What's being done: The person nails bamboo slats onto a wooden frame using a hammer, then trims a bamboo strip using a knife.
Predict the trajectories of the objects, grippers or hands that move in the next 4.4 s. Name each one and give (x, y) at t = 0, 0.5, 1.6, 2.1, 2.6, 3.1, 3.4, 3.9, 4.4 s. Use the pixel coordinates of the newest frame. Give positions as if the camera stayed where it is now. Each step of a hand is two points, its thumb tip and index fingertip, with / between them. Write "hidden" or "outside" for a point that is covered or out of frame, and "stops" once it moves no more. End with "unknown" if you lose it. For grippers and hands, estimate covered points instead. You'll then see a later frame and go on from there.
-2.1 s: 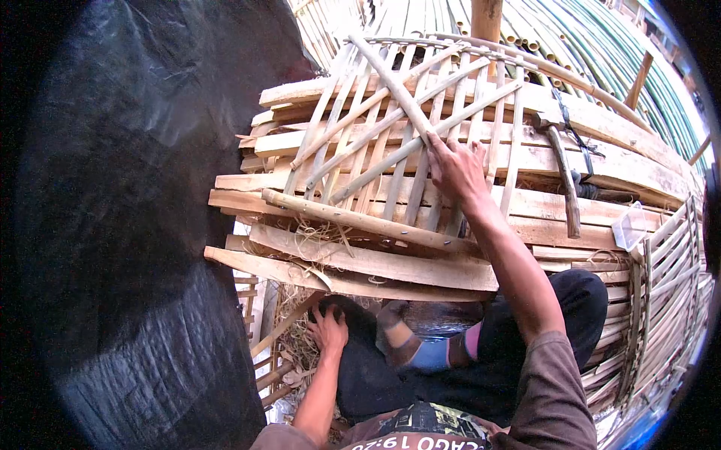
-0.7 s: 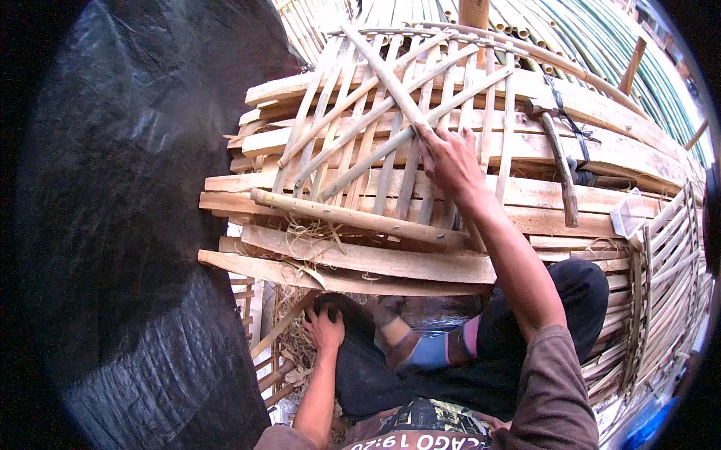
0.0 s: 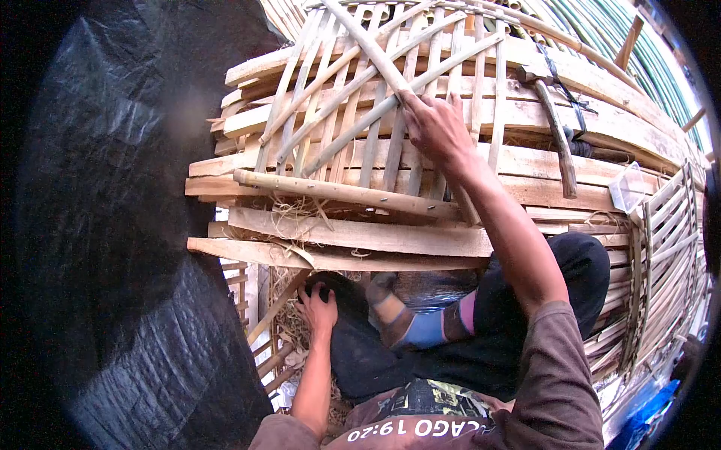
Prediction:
left hand: (330, 294)/(320, 284) (330, 292)/(319, 284) (327, 293)/(317, 285) (330, 294)/(320, 285) (328, 293)/(318, 284) (329, 293)/(319, 283) (328, 293)/(318, 285) (336, 297)/(330, 287) (349, 306)/(344, 293)

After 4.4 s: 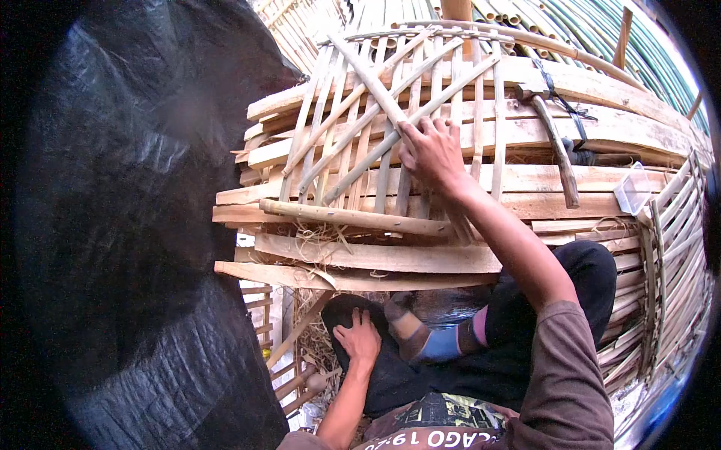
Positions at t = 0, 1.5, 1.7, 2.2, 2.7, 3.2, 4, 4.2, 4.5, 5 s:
flat pale bamboo slat: (400, 121) (399, 120) (400, 121) (400, 121) (398, 119) (399, 119) (400, 119) (403, 122) (404, 122) (509, 63)
left hand: (369, 325)/(364, 313) (378, 323)/(378, 312) (376, 321)/(378, 312) (378, 321)/(377, 311) (380, 320)/(380, 313) (382, 322)/(378, 312) (383, 321)/(380, 313) (381, 321)/(380, 312) (378, 321)/(378, 312) (385, 309)/(378, 303)
right hand: (407, 147)/(404, 123) (409, 147)/(405, 123) (410, 147)/(405, 123) (410, 147)/(404, 123) (407, 149)/(398, 120) (410, 146)/(401, 120) (411, 145)/(403, 121) (412, 145)/(409, 114) (413, 146)/(414, 114) (500, 34)/(502, 9)

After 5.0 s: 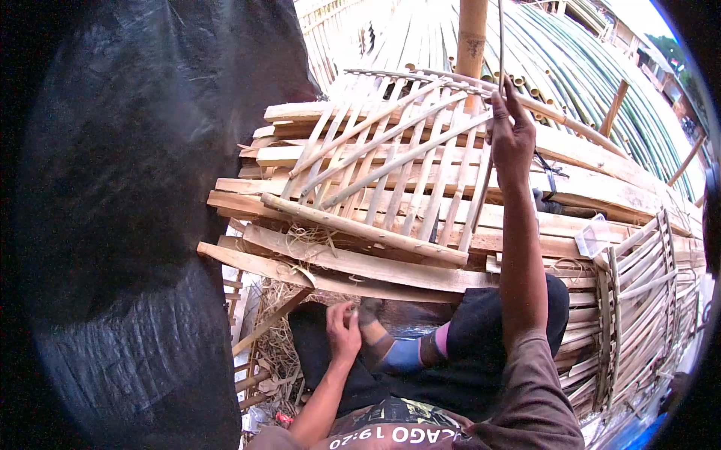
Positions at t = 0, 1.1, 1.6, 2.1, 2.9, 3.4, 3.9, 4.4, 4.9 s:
flat pale bamboo slat: (497, 121) (507, 177) (515, 188) stops
wooden-handled hammer: (534, 193) (534, 193) (534, 193) (530, 184) (557, 186) (556, 183) (545, 150) (512, 139) (538, 157)
left hand: (357, 312)/(352, 305) (427, 346)/(428, 336) (423, 347)/(424, 339) (424, 342)/(424, 338) (452, 310)/(453, 298) (426, 219)/(423, 212) (431, 206)/(426, 200) (434, 205)/(426, 202) (436, 218)/(427, 214)
right hand: (496, 100)/(503, 80) (500, 178)/(518, 162) (523, 222)/(535, 209) (522, 223)/(531, 201) (552, 216)/(562, 210) (551, 218)/(559, 212) (544, 181)/(552, 178) (519, 168)/(525, 162) (539, 190)/(546, 182)

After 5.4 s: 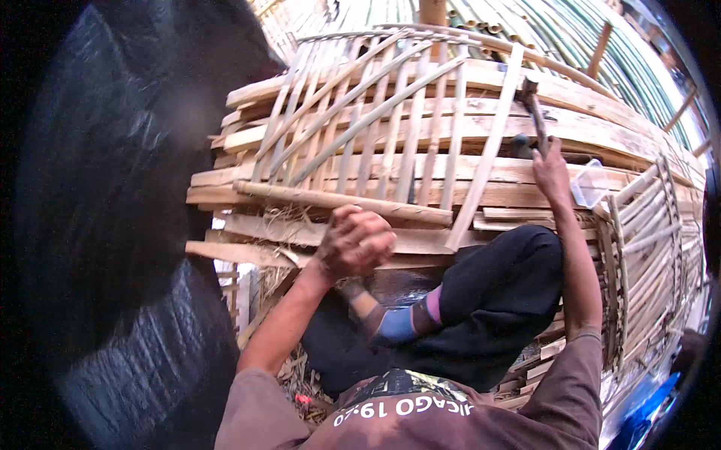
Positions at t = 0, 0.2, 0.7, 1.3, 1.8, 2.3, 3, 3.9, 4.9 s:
wooden-handled hammer: (539, 121) (530, 121) (532, 137) stops
bamboo lattice panel with diagonal slats: (363, 118) (363, 118) (363, 118) (363, 118) (364, 114) (361, 101) outside (650, 255) (646, 259)
left hand: (388, 246)/(390, 236) (397, 283)/(388, 278) (417, 315)/(409, 305) (382, 311)/(367, 304) (355, 327)/(353, 323) (353, 324)/(350, 321) (354, 323)/(352, 321) (360, 324)/(352, 317) (324, 297)/(316, 290)
right hand: (538, 150)/(550, 140) (532, 154)/(546, 136) (386, 287)/(361, 253) (389, 275)/(384, 259) (396, 210)/(391, 193) (385, 175)/(386, 164) unknown

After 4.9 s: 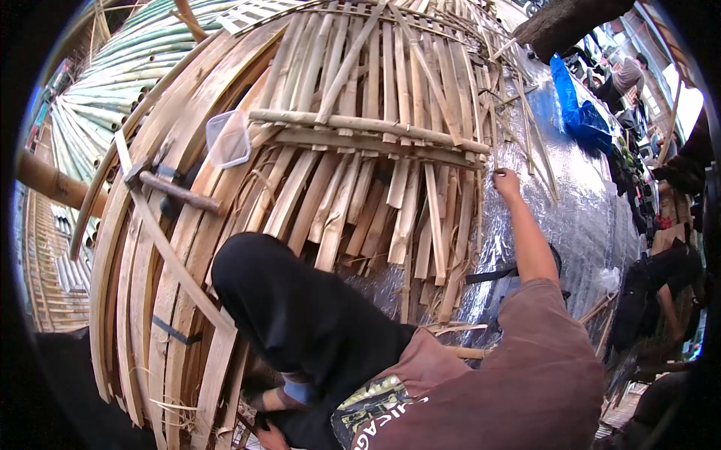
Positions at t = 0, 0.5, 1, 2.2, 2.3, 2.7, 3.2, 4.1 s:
narrow split bamboo strip: hidden hidden hidden (509, 103) (506, 100) (537, 98) outside outside
left hand: (268, 419)/(263, 419) (262, 426)/(254, 428) (258, 426)/(246, 426) (257, 421)/(246, 420) (258, 421)/(247, 419) (261, 418)/(252, 418) (250, 415)/(243, 412) outside
right hand: (494, 174)/(494, 171) (472, 129)/(476, 138) (507, 130)/(517, 126) (517, 113)/(519, 113) (514, 113)/(517, 112) (593, 110)/(587, 104) (533, 99)/(558, 64) outside

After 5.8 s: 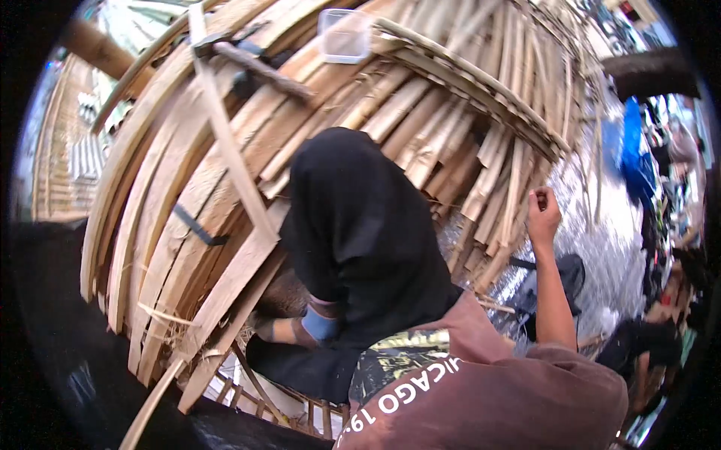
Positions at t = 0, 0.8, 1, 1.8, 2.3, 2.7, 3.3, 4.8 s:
wooden-handled hammer: (254, 65) (232, 52) (254, 54) (198, 10) (164, 34) (122, 84) (131, 107) (143, 91)
narrow split bamboo strip: (146, 411) (144, 423) (137, 424) (141, 435) (133, 437) (129, 440) outside outside
long knife with black handle: (257, 77) (253, 65) (251, 62) outside outside (48, 232) (101, 236) (236, 213)
right hand: (532, 192)/(535, 192) (234, 82)/(236, 76) (233, 82)/(235, 65) unknown

